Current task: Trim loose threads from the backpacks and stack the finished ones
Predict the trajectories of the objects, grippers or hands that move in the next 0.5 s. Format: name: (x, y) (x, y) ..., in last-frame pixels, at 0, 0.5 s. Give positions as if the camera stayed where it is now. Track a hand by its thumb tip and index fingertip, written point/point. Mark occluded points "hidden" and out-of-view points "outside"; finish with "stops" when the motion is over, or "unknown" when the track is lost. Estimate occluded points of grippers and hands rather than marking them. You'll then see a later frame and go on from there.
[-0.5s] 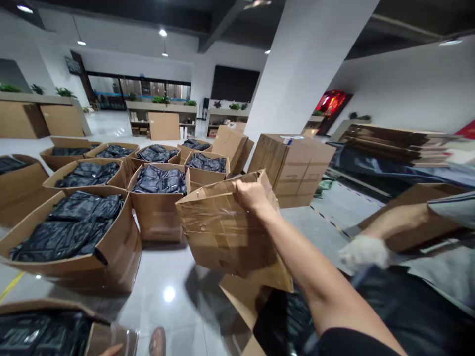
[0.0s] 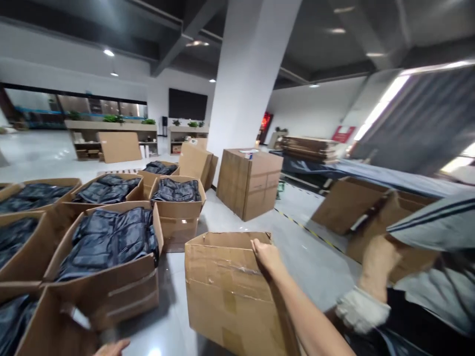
taped brown cardboard box: (234, 295) (236, 226)
right hand: (254, 243)/(256, 247) (248, 202)/(251, 207)

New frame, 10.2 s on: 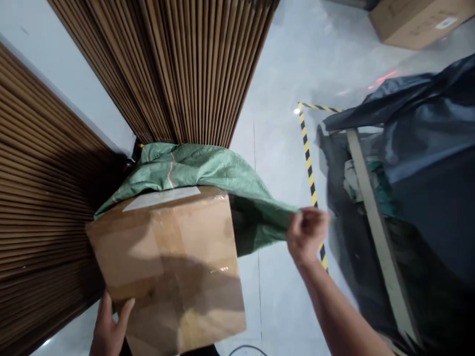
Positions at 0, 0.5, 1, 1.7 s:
taped brown cardboard box: (171, 269) (160, 250) (168, 227) (197, 243)
green woven sack: (212, 180) (222, 194) (230, 221) (244, 245)
left hand: (131, 298)/(116, 284) (127, 274)/(121, 261) (130, 255)/(120, 244) (99, 315)/(95, 316)
right hand: (283, 215)/(287, 213) (233, 241)/(239, 244) (251, 354)/outside outside

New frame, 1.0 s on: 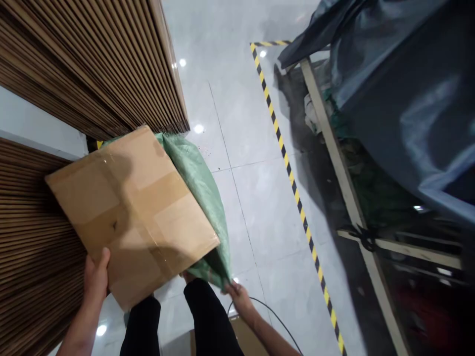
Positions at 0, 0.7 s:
taped brown cardboard box: (134, 213) (152, 216)
green woven sack: (194, 188) (202, 204)
left hand: (107, 246)/(99, 241) (98, 297)/(96, 298)
right hand: (225, 277)/(223, 282) (222, 295)/(220, 298)

